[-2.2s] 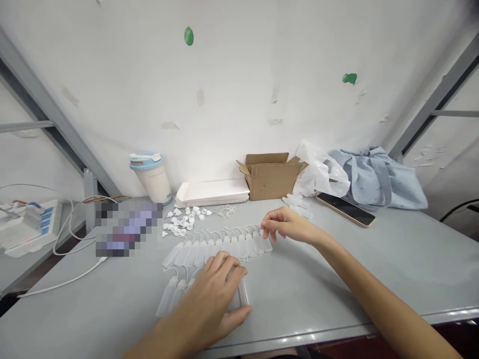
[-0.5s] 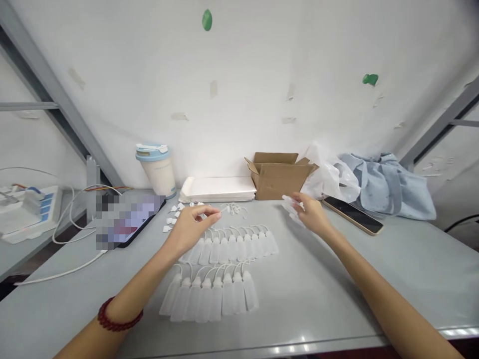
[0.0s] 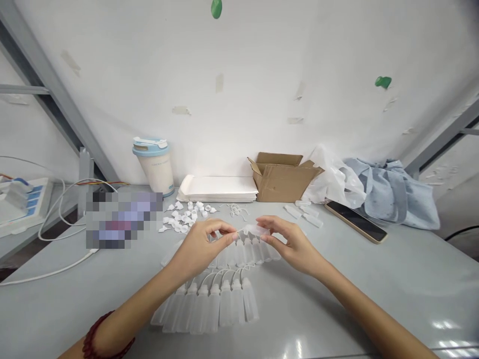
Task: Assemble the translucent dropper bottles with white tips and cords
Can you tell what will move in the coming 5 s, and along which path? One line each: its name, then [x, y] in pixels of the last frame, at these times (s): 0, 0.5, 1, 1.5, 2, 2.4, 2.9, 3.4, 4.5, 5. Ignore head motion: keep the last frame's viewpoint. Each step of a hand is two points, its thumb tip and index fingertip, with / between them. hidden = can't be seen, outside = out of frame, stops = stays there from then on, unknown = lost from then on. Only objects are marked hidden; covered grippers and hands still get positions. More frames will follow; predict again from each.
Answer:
translucent dropper bottle: [256, 231] [256, 231] [255, 232] [253, 238] [254, 251] [254, 252] [249, 253] [258, 252] [261, 305] [261, 301]
thin white cord: [240, 231] [239, 230] [240, 233] [242, 238] [245, 246] [245, 247] [241, 249] [251, 222] hidden hidden
left hand: [237, 232]/[239, 236] [236, 230]/[238, 235] [238, 234]/[240, 239] [241, 240]/[243, 248] [243, 246]/[238, 261] [244, 246]/[238, 262] [248, 250]/[242, 268] [251, 257]/[258, 242] [268, 337]/[266, 297] [267, 317]/[261, 286]
right hand: [263, 234]/[256, 222] [263, 236]/[255, 225] [263, 237]/[256, 226] [260, 244]/[251, 234] [261, 249]/[247, 245] [259, 254]/[244, 246] [255, 258]/[242, 248] [260, 238]/[246, 241] [277, 285]/[270, 287] [290, 221]/[287, 222]

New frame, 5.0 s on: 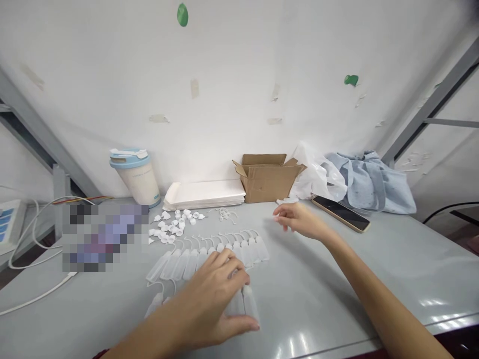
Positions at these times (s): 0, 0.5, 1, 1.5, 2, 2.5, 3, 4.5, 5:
translucent dropper bottle: hidden [291, 211] [276, 220] [243, 240] [244, 242] [242, 242] [245, 248] [263, 301] [260, 300]
thin white cord: hidden [229, 211] [223, 213] [230, 230] [235, 238] [238, 216] [245, 221] hidden [258, 269]
left hand: [254, 322]/[248, 290] [223, 218]/[228, 215] [220, 212]/[221, 215] [229, 239]/[234, 238] [230, 239]/[234, 242] [236, 250]/[244, 238] [244, 259]/[250, 239] [259, 332]/[253, 304] [229, 250]/[223, 256]
right hand: [276, 220]/[274, 221] [297, 217]/[292, 211] [278, 224]/[274, 220] [247, 247]/[238, 237] [245, 248]/[235, 233] [242, 245]/[238, 231] [241, 245]/[243, 240] [274, 306]/[270, 304] [272, 241]/[278, 244]

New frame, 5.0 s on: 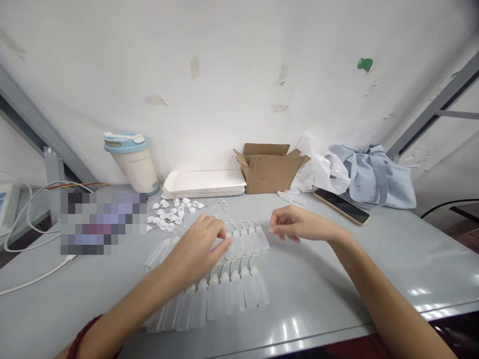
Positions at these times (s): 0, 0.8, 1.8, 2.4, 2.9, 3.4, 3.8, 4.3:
translucent dropper bottle: hidden [295, 212] [244, 233] [240, 236] [249, 243] [277, 289] [274, 285] [269, 283]
thin white cord: hidden [217, 204] [232, 222] [235, 228] [248, 213] [269, 251] [265, 252] [260, 254]
left hand: [230, 239]/[223, 244] [214, 213]/[215, 215] [235, 230]/[239, 235] [242, 237]/[235, 238] [249, 256]/[251, 228] [281, 304]/[279, 277] [272, 300]/[272, 283] [239, 238]/[231, 233]
right hand: [273, 232]/[278, 235] [297, 216]/[297, 216] [242, 238]/[239, 230] [243, 242]/[235, 234] [248, 231]/[243, 230] [284, 280]/[280, 282] [287, 291]/[281, 287] [280, 226]/[281, 233]

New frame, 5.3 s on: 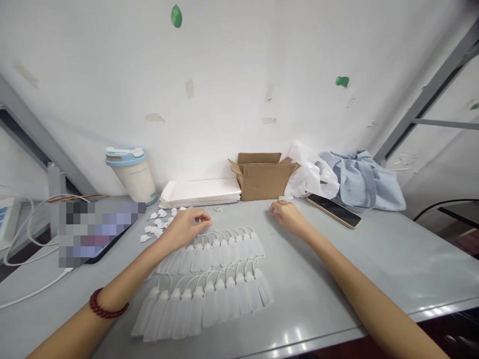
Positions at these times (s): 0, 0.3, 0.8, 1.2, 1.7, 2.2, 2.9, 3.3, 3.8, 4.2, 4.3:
translucent dropper bottle: [280, 203] [275, 212] [232, 242] [234, 241] [238, 240] [235, 243] [250, 261] [278, 290] [275, 285] stops
thin white cord: [212, 218] [206, 222] [222, 233] [226, 236] [227, 215] [229, 213] [247, 231] [253, 240] [259, 251] [264, 259] [264, 259]
left hand: [210, 222]/[210, 226] [203, 225]/[205, 228] [217, 233]/[222, 235] [221, 240]/[228, 238] [227, 248]/[238, 242] [234, 255]/[238, 235] [254, 273]/[257, 250] [284, 313]/[282, 284] [279, 301]/[274, 282] [235, 237]/[234, 233] [219, 221]/[220, 220]
right hand: [278, 213]/[271, 212] [279, 218]/[272, 210] [236, 247]/[231, 234] [237, 245]/[229, 229] [237, 234]/[231, 229] [238, 235]/[227, 230] [250, 254]/[245, 262] [286, 281]/[290, 287] [285, 281]/[285, 285] [277, 212]/[273, 215] [283, 205]/[277, 203]

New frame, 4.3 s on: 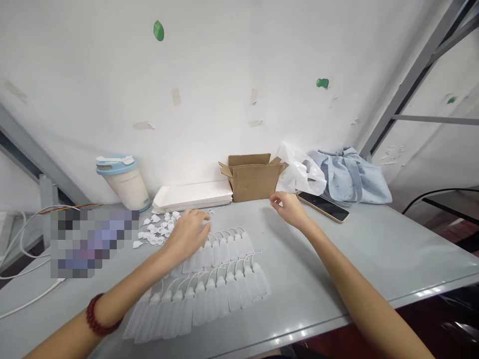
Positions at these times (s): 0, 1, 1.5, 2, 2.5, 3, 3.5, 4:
translucent dropper bottle: hidden [267, 207] [215, 243] [219, 243] [219, 242] [220, 238] [223, 236] [230, 229]
thin white cord: hidden [204, 206] [206, 222] [212, 233] [216, 231] [218, 230] [221, 213] [228, 206]
left hand: [209, 223]/[211, 222] [203, 217]/[203, 219] [205, 238]/[208, 239] [206, 243]/[215, 238] [209, 246]/[220, 240] [210, 252]/[221, 239] [214, 259]/[228, 245] [232, 243]/[235, 221]
right hand: [273, 204]/[267, 203] [269, 212]/[264, 204] [222, 253]/[218, 240] [225, 252]/[217, 240] [229, 249]/[217, 234] [229, 247]/[217, 226] [224, 238]/[224, 228] [233, 228]/[228, 222]

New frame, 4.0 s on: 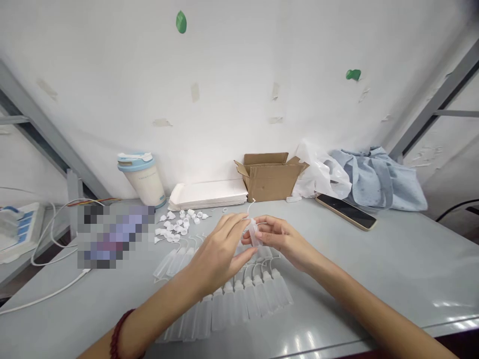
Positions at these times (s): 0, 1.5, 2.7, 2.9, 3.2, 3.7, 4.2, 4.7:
translucent dropper bottle: [254, 233] [279, 240] [271, 246] hidden hidden hidden hidden hidden
translucent dropper bottle: [294, 199] [294, 199] [262, 215] [241, 237] [239, 241] [239, 242] [241, 244] [248, 239]
thin white cord: [249, 207] hidden [264, 228] hidden hidden hidden hidden hidden
thin white cord: hidden hidden [215, 222] [224, 232] [230, 236] [231, 238] [235, 234] [235, 225]
left hand: [252, 246]/[257, 224] [250, 225]/[252, 219] [210, 220]/[213, 225] [217, 229]/[220, 232] [226, 239]/[233, 241] [228, 241]/[234, 243] [234, 256]/[248, 248] [195, 215]/[202, 212]
right hand: [256, 231]/[248, 224] [278, 226]/[277, 231] [265, 215]/[268, 218] [244, 239]/[257, 242] [243, 244]/[254, 247] [241, 243]/[247, 241] [242, 249]/[234, 235] [245, 240]/[243, 233]

